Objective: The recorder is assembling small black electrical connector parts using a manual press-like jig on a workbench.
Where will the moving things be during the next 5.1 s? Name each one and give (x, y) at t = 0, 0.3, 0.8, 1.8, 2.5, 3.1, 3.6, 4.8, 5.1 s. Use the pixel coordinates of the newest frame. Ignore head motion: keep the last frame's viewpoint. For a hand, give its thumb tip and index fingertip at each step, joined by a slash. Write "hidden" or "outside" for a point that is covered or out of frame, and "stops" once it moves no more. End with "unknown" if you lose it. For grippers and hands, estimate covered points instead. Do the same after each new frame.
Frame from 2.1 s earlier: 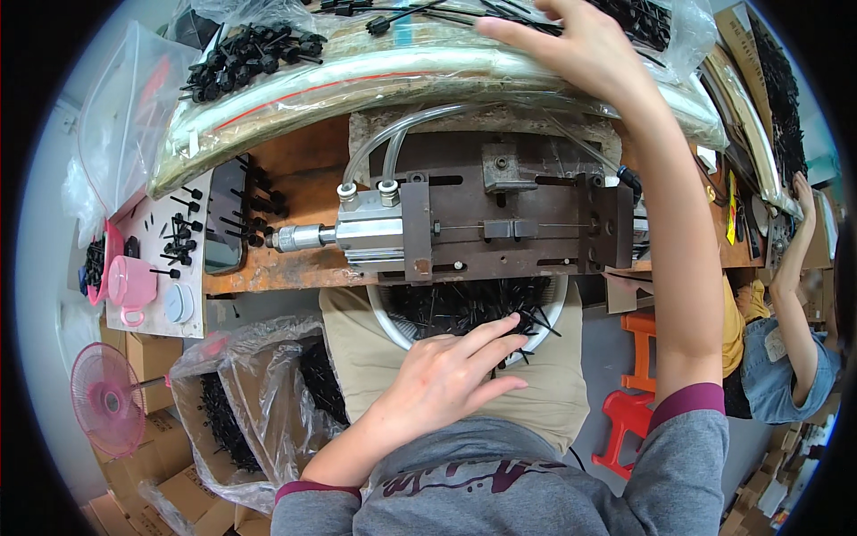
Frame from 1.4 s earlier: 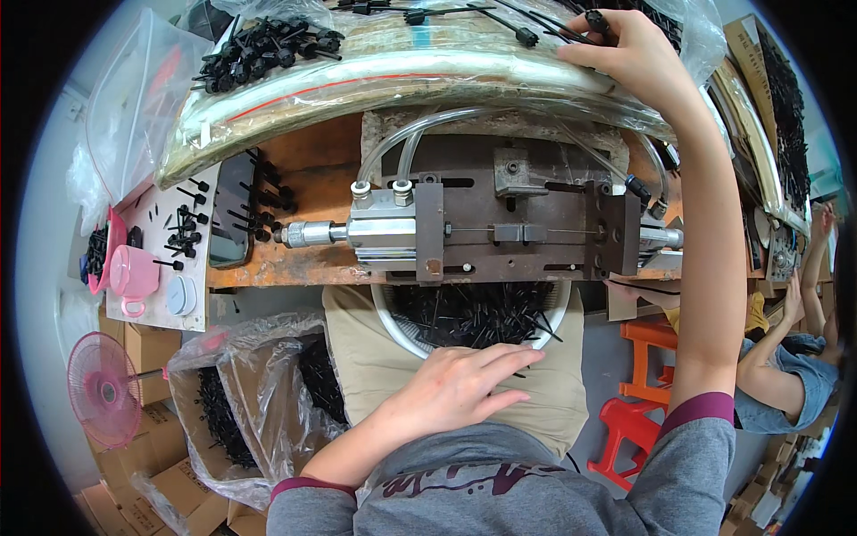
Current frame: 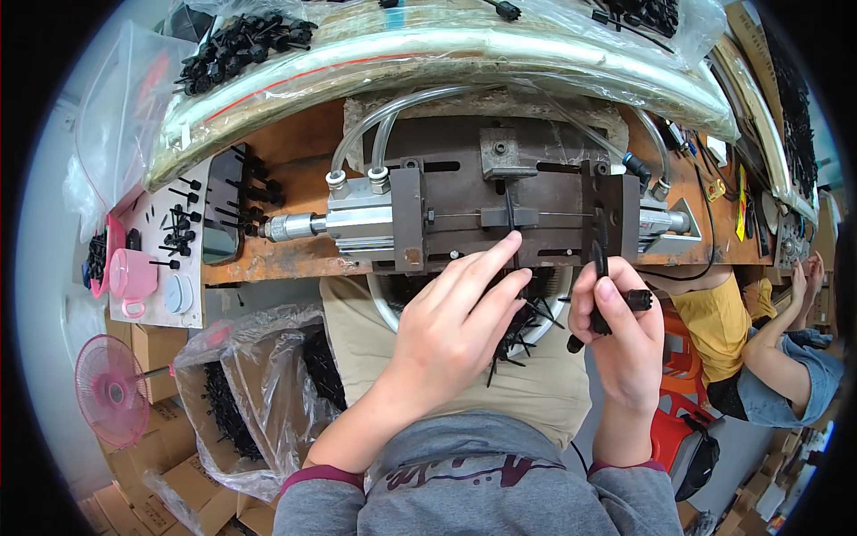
bunch of black stemmed parts: (609, 303) (616, 300) (619, 301) (620, 288) (630, 303) (629, 311) (606, 309) (596, 317) (600, 322)
black stemmed connector part: hidden hidden hidden (578, 318) (508, 212) (510, 202) (511, 244) hidden hidden
black stemmed connector part: hidden hidden hidden hidden hidden hidden (575, 326) (509, 205) (509, 205)
left hand: (511, 308)/(520, 275) (506, 295)/(511, 269) (504, 289)/(507, 266) (535, 388)/(557, 365) (508, 297)/(511, 272) (506, 289)/(507, 265) (547, 366)/(570, 338) (506, 290)/(510, 263) (505, 291)/(508, 266)
right hand: (602, 280)/(578, 281) (619, 276)/(599, 286) (632, 271)/(608, 282) (636, 260)/(606, 259) (654, 283)/(618, 282) (647, 292)/(618, 292) (609, 296)/(581, 292) (574, 312)/(568, 299) (582, 316)/(581, 304)

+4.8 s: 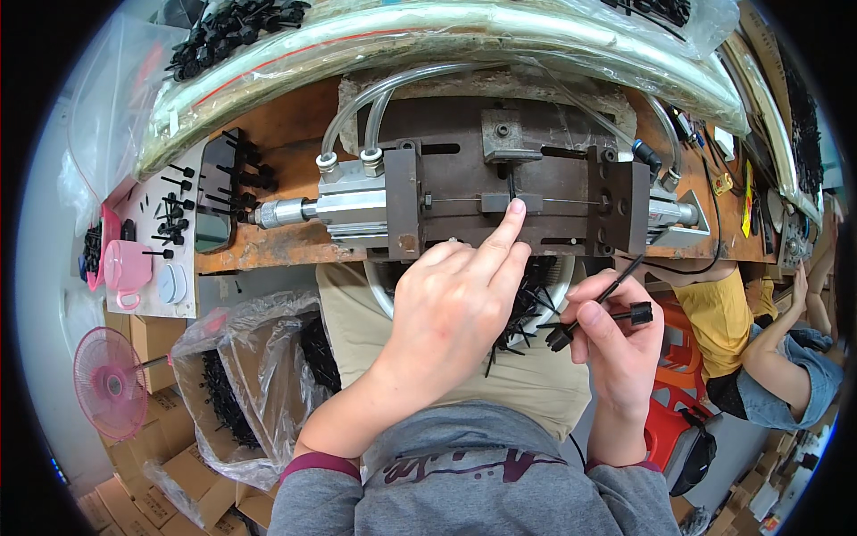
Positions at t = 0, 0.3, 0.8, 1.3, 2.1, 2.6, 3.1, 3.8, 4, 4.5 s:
black stemmed connector part: (512, 190) (512, 190) (512, 222) hidden hidden hidden hidden hidden hidden hidden
black stemmed connector part: (595, 303) (598, 314) (588, 327) (529, 231) (513, 192) (509, 264) hidden hidden hidden hidden
black stemmed connector part: hidden hidden hidden (610, 307) (581, 282) (549, 246) (512, 192) (496, 241) hidden hidden
left hand: (507, 279)/(512, 252) (506, 280)/(510, 254) (545, 359)/(567, 329) (514, 324)/(531, 294) (502, 280)/(509, 254) (488, 344)/(495, 320) (476, 403)/(479, 372) (467, 376)/(478, 369) (407, 322)/(409, 307) (375, 260)/(355, 234)
right hand: (578, 305)/(572, 291) (587, 310)/(586, 297) (579, 312)/(582, 314) (611, 288)/(580, 285) (542, 354)/(566, 310) (542, 311)/(544, 284) (520, 271)/(517, 252) (504, 314)/(506, 295) (512, 336)/(498, 315) (479, 349)/(453, 324)

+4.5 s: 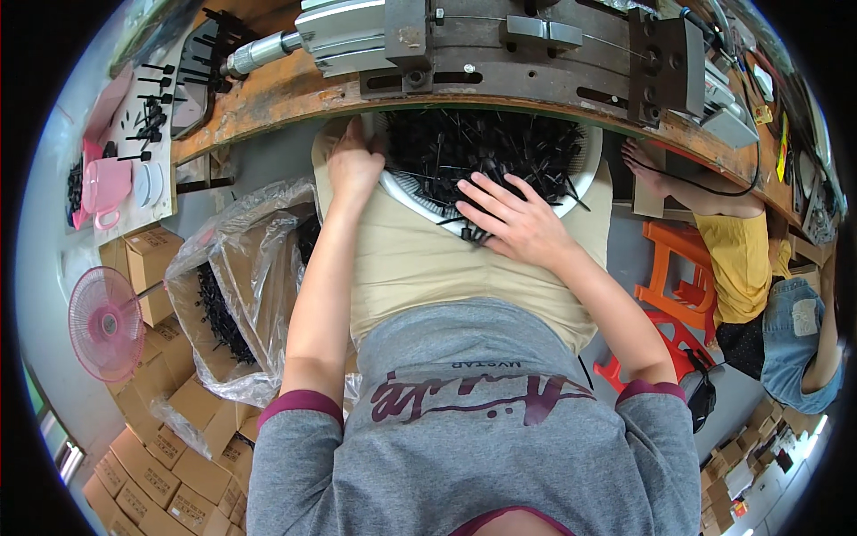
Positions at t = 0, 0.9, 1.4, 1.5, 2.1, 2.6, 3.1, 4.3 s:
pink mug: (108, 186) (108, 186) (120, 174) (119, 173) (109, 200) (151, 236) (251, 226) (111, 473)
pink mug lid: (92, 185) (92, 185) (101, 180) (101, 178) (90, 204) (121, 249) (215, 237) (567, 81)
left hand: (376, 140)/(355, 115) (303, 185)/(294, 177) (101, 222)/(115, 219) (101, 214)/(118, 210) (93, 241)/(106, 238) (118, 304)/(140, 289) (193, 266)/(222, 265) (118, 474)/(173, 438)
right hand: (491, 237)/(463, 204) (474, 204)/(467, 147) (482, 206)/(481, 162) (482, 208)/(479, 169) (490, 211)/(482, 187) (333, 266)/(293, 235) (290, 274)/(166, 204) (786, 184)/outside

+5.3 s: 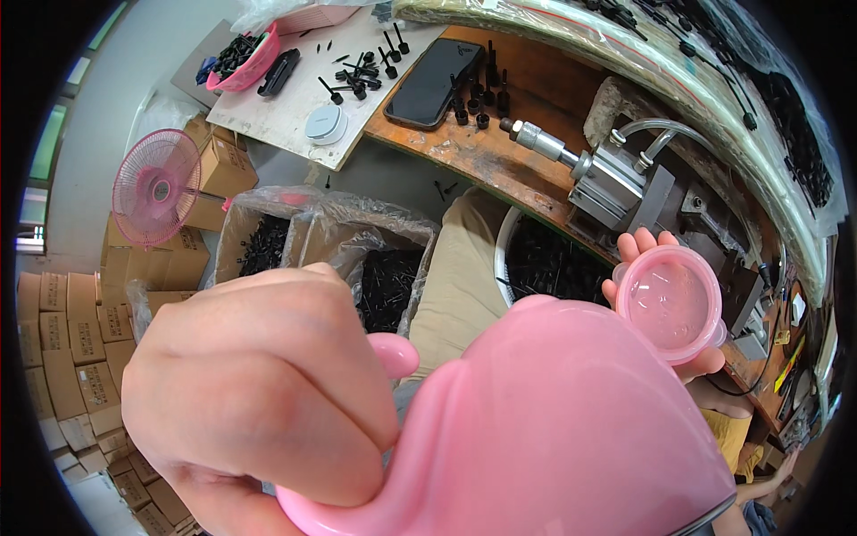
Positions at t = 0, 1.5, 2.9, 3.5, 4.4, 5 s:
pink mug: (562, 429) (517, 294) (270, 90) (284, 81) stops
pink mug lid: (667, 304) (525, 289) (260, 77) (274, 66) stops
small bunch of black stemmed parts: hidden hidden hidden hidden (686, 54) (762, 173)
left hand: outside/(289, 482) (406, 244)/(408, 280) (239, 104)/(249, 114) (235, 109)/(243, 112) (528, 342)/(576, 298) (604, 371)/(648, 307)
right hand: (729, 368)/(652, 230) (514, 386)/(485, 196) (593, 359)/(607, 314) (586, 360)/(611, 311) (708, 76)/(708, 71) (777, 212)/(776, 195)

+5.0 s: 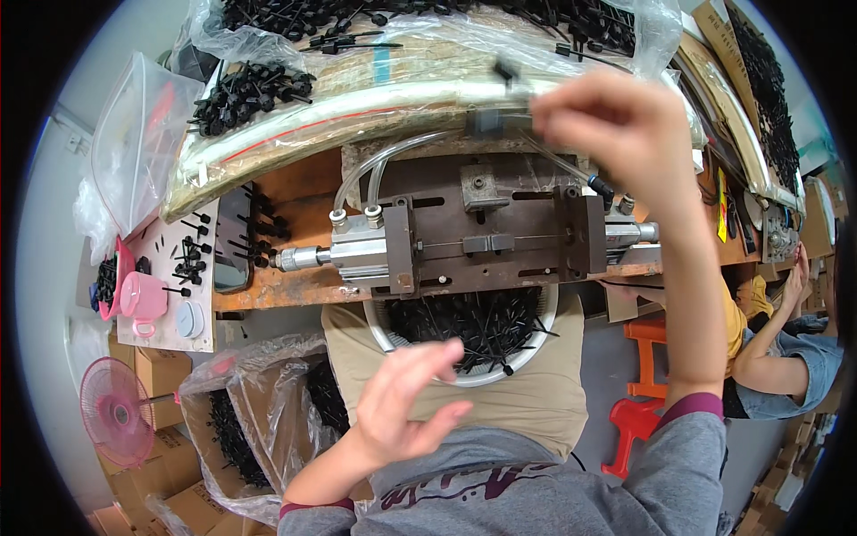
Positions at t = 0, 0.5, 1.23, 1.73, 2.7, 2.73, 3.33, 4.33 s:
small bunch of black stemmed parts: (502, 105) (537, 247) (590, 279) (567, 296) hidden hidden hidden hidden
black stemmed connector part: hidden (505, 335) (485, 234) (484, 232) hidden hidden hidden hidden
black stemmed connector part: hidden hidden hidden hidden (620, 273) (622, 272) (534, 275) (491, 240)
left hand: (469, 400)/(450, 340) (499, 386)/(499, 345) (493, 308)/(492, 285) (490, 309)/(489, 285) (487, 312)/(491, 290) (487, 309)/(490, 288) (490, 314)/(491, 289) (462, 365)/(464, 350)
right hand: (549, 124)/(537, 108) (556, 275)/(555, 262) (581, 292)/(604, 234) (563, 299)/(584, 223) (663, 311)/(615, 243) (682, 315)/(620, 238) (523, 327)/(531, 305) (494, 304)/(500, 281)

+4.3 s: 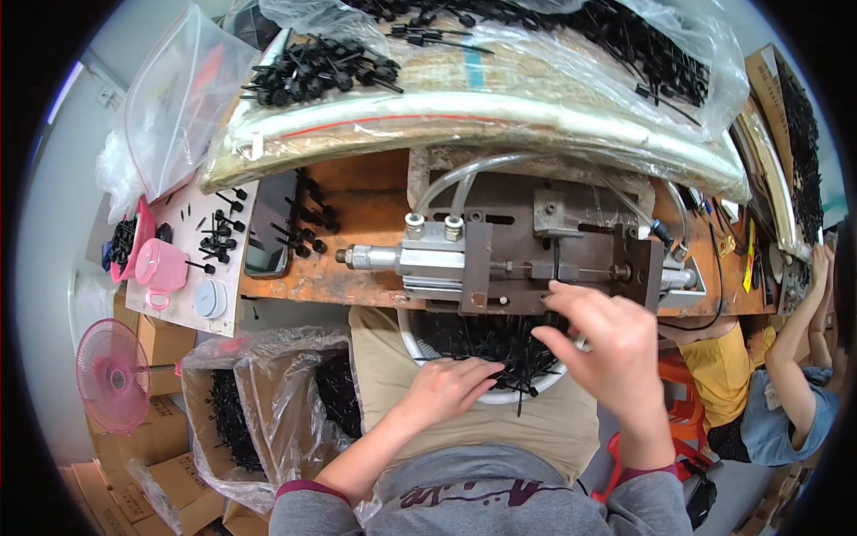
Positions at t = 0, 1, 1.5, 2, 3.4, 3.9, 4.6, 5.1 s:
handful of black stemmed parts: hidden outside outside outside hidden (570, 73) (562, 71) (562, 71)
black stemmed connector part: hidden hidden hidden hidden hidden hidden (573, 279) (544, 267)
left hand: (492, 383)/(497, 368) (446, 347)/(448, 334) (445, 342)/(445, 338) (444, 338)/(446, 330) (475, 399)/(478, 392) (526, 424)/(546, 408) (548, 326)/(557, 263) (542, 352)/(548, 322)
right hand: (549, 331)/(560, 310) outside outside (459, 11)/outside unknown

